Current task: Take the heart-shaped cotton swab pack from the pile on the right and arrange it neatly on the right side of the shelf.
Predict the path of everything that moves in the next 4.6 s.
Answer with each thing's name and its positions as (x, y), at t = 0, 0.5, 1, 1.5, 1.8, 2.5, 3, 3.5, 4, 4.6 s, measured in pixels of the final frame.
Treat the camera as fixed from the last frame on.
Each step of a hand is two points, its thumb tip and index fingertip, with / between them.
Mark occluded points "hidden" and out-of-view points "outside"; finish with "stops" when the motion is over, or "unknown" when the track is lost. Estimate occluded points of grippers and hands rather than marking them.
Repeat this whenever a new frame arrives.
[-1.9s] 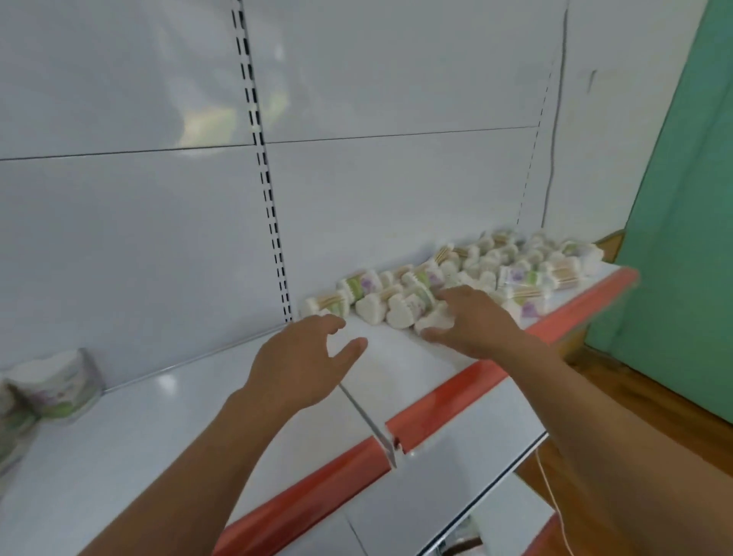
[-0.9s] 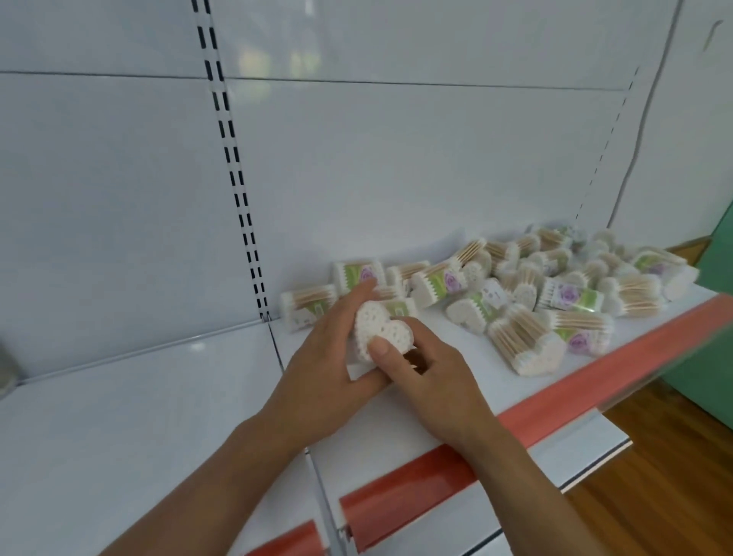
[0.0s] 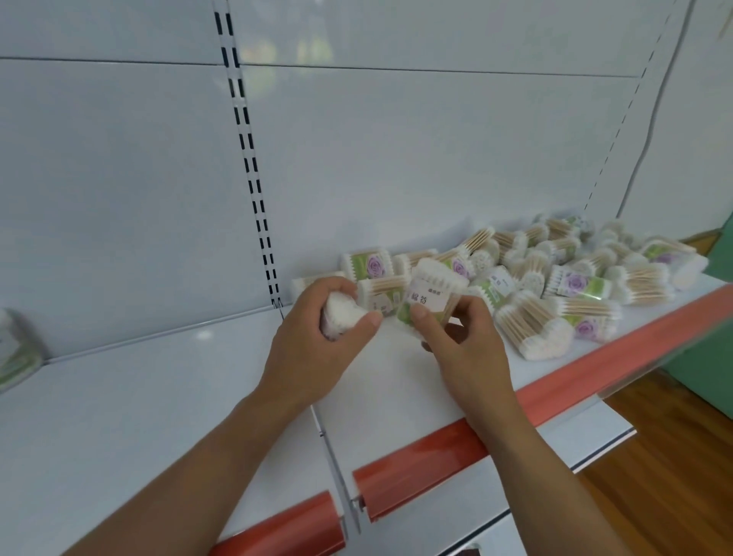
heart-shaped cotton swab pack: (341, 315) (361, 339) (307, 307) (305, 303) (202, 266) outside outside outside outside outside
heart-shaped cotton swab pack: (432, 295) (402, 297) (328, 261) (327, 256) (211, 188) outside outside outside outside outside
heart-shaped cotton swab pack: (383, 295) (381, 297) (379, 300) (382, 291) (307, 300) outside outside outside stops
left hand: (382, 316)/(357, 293) (413, 350)/(381, 277) (352, 289)/(323, 263) (351, 285)/(323, 253) (249, 235)/(222, 205) outside outside outside outside outside
right hand: (411, 306)/(429, 303) (396, 323)/(402, 286) (367, 314)/(380, 265) (361, 311)/(390, 284) (301, 279)/(312, 260) outside outside outside outside outside

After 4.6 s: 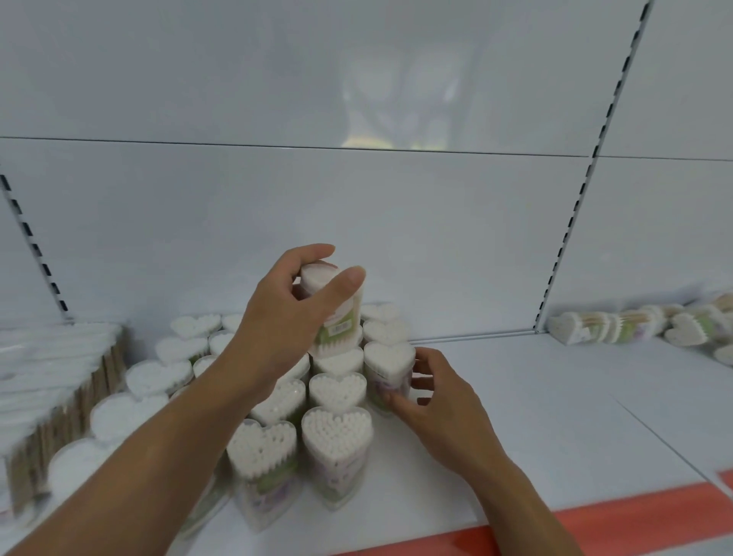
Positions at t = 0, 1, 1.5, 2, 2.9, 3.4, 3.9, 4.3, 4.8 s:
heart-shaped cotton swab pack: (332, 307) (445, 376) (396, 398) (405, 400) stops
heart-shaped cotton swab pack: (694, 328) (694, 328) (694, 328) (694, 328) (694, 328) (694, 328) (694, 328) (694, 328) (708, 339)
left hand: (353, 266)/(339, 243) (375, 327)/(362, 296) (362, 351)/(350, 323) (393, 331)/(374, 305) outside outside outside outside outside
right hand: (375, 386)/(401, 352) (418, 411)/(452, 373) (375, 427)/(406, 389) (440, 415)/(464, 343) outside outside outside outside outside

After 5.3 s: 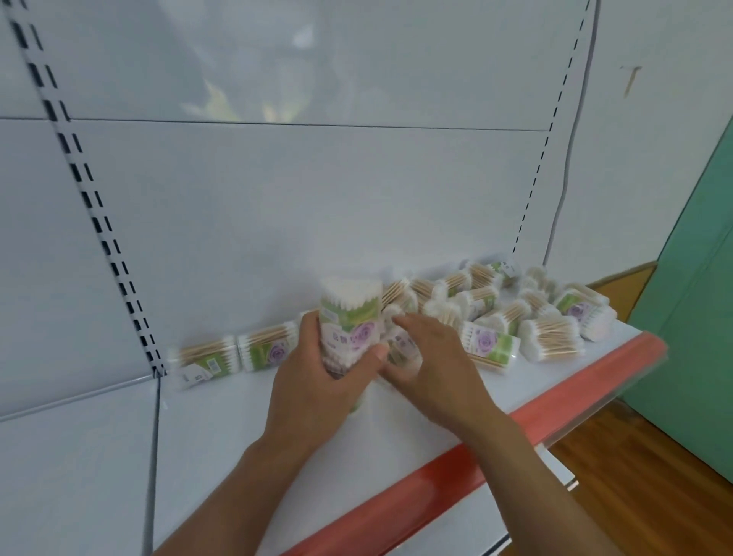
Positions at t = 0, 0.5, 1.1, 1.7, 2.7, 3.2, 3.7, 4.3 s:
heart-shaped cotton swab pack: (341, 369) (280, 362) outside hidden hidden hidden outside outside
heart-shaped cotton swab pack: (350, 318) (294, 303) outside hidden hidden hidden outside outside
heart-shaped cotton swab pack: (401, 345) (381, 346) outside outside outside outside stops
left hand: (387, 349)/(349, 331) (331, 334)/(289, 309) outside unknown
right hand: (376, 360)/(390, 312) (375, 351)/(377, 334) outside outside unknown

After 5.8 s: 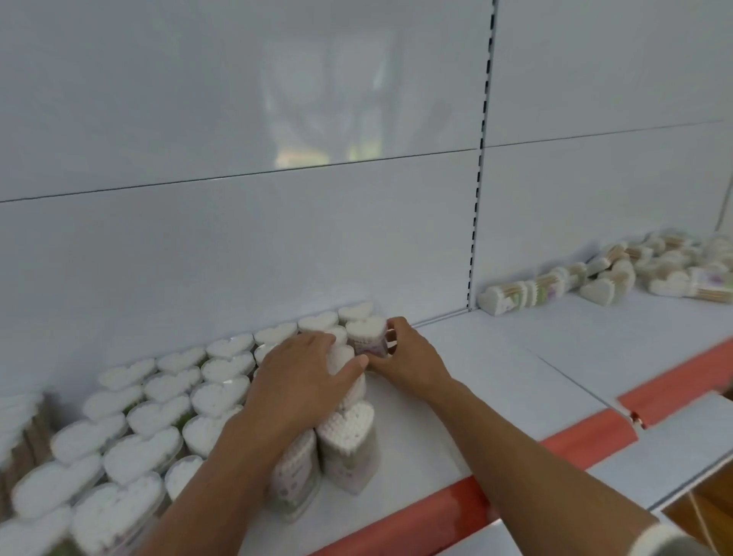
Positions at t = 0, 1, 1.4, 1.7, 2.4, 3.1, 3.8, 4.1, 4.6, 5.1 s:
heart-shaped cotton swab pack: (504, 298) (530, 284) (576, 270) (578, 274) (607, 278) (593, 285) (553, 250) (440, 223) (315, 282) (339, 302)
heart-shaped cotton swab pack: (544, 289) (544, 289) (544, 289) (558, 287) (615, 263) (606, 262) (574, 215) (473, 189) (346, 242) (366, 265)
heart-shaped cotton swab pack: hidden (600, 291) (600, 291) (600, 291) (600, 291) (587, 300) (559, 316) (477, 352) (399, 382) (381, 358)
left hand: (366, 351)/(337, 330) (533, 293)/(491, 280) (569, 268)/(554, 253) (571, 272)/(559, 266) (635, 295)/(576, 250) (611, 287)/(574, 262) (564, 245)/(528, 227) (465, 220)/(430, 199) (365, 267)/(330, 246) (388, 293)/(352, 257)
right hand: (355, 355)/(378, 326) (522, 294)/(522, 283) (576, 285)/(567, 274) (557, 287)/(537, 270) (613, 269)/(604, 261) (611, 307)/(608, 283) (599, 279)/(561, 291) (489, 347)/(473, 318) (391, 398)/(400, 352) (372, 380)/(388, 338)

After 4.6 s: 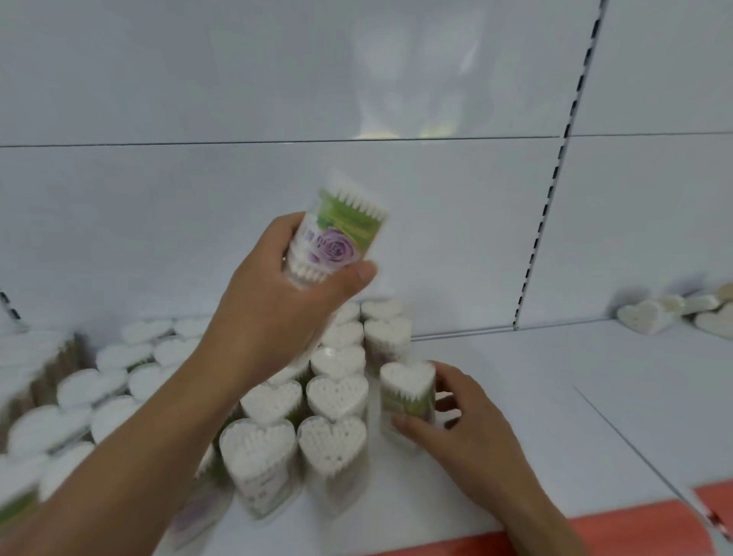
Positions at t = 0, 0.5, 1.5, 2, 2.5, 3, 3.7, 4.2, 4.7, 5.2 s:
heart-shaped cotton swab pack: (302, 275) (343, 302) (327, 298) (371, 317) (461, 408) (410, 438) (399, 454) stops
heart-shaped cotton swab pack: (337, 233) (374, 267) (409, 407) (400, 394) stops
heart-shaped cotton swab pack: (408, 398) (394, 366) (398, 358) stops
left hand: (372, 265)/(340, 233) (399, 301)/(366, 250) (353, 256)/(353, 232) (402, 285)/(392, 253) (421, 300)/(416, 279) (378, 360)/(365, 353) (548, 362)/(510, 306) outside/(700, 329) outside outside
right hand: (392, 417)/(413, 366) (376, 390)/(405, 345) (400, 434)/(417, 388) (391, 423)/(448, 343) (427, 452)/(480, 378) (391, 477)/(408, 424) (542, 394)/(570, 350) outside outside outside

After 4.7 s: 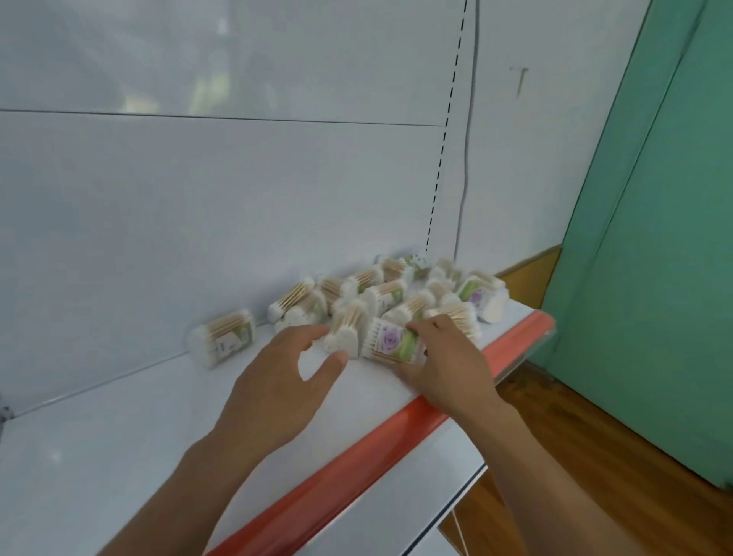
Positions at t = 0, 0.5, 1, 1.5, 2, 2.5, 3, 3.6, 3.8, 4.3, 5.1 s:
heart-shaped cotton swab pack: (391, 343) (324, 357) (296, 358) (303, 347) (319, 365) (311, 358) (272, 346) outside hidden hidden hidden
heart-shaped cotton swab pack: (348, 328) (348, 328) (349, 331) (367, 299) (346, 332) (337, 323) (298, 309) outside hidden hidden hidden
heart-shaped cotton swab pack: (458, 322) (458, 322) (458, 322) (458, 322) (458, 322) (444, 325) (387, 340) outside outside outside outside
left hand: (345, 346)/(331, 317) (338, 331)/(327, 307) (319, 344)/(315, 309) (357, 346)/(320, 289) (377, 369)/(343, 302) (362, 355)/(331, 306) (324, 328)/(292, 306) outside unknown
right hand: (388, 358)/(403, 320) (318, 387)/(338, 345) (341, 351)/(338, 299) (385, 305)/(371, 293) (380, 310)/(347, 313) (420, 342)/(440, 298) (410, 327)/(387, 308) outside outside outside outside

